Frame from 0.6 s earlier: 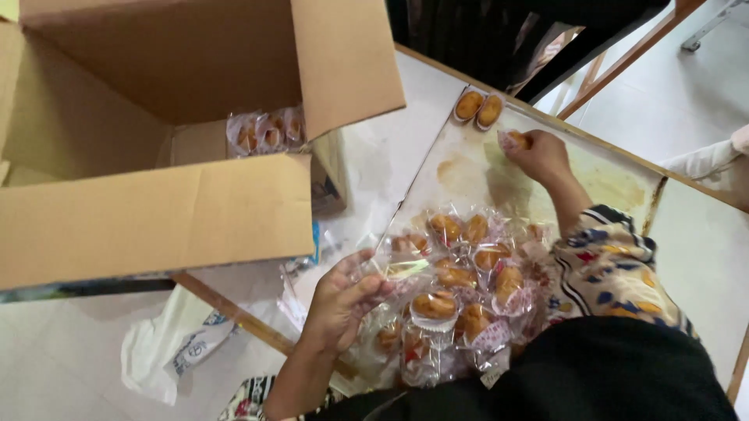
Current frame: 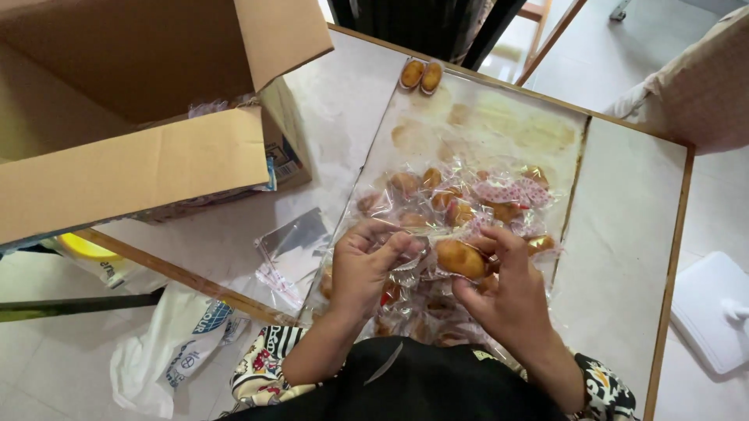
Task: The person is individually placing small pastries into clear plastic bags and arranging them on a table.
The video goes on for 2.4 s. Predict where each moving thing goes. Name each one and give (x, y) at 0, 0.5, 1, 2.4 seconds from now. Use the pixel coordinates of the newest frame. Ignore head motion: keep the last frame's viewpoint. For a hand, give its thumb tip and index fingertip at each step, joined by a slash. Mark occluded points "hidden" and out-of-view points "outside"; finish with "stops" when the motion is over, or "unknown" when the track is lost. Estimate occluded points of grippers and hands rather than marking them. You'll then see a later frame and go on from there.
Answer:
small golden pastry in a patterned paper cup: (461, 258) (460, 265) (461, 268) (457, 310)
clear plastic bag: (419, 251) (439, 261) (457, 262) (459, 301)
left hand: (410, 238)/(403, 231) (448, 278)/(442, 255) (450, 276)/(464, 283) (429, 287)/(438, 283)
right hand: (457, 283)/(482, 230) (462, 281)/(470, 251) (454, 303)/(493, 238) (502, 298)/(498, 288)

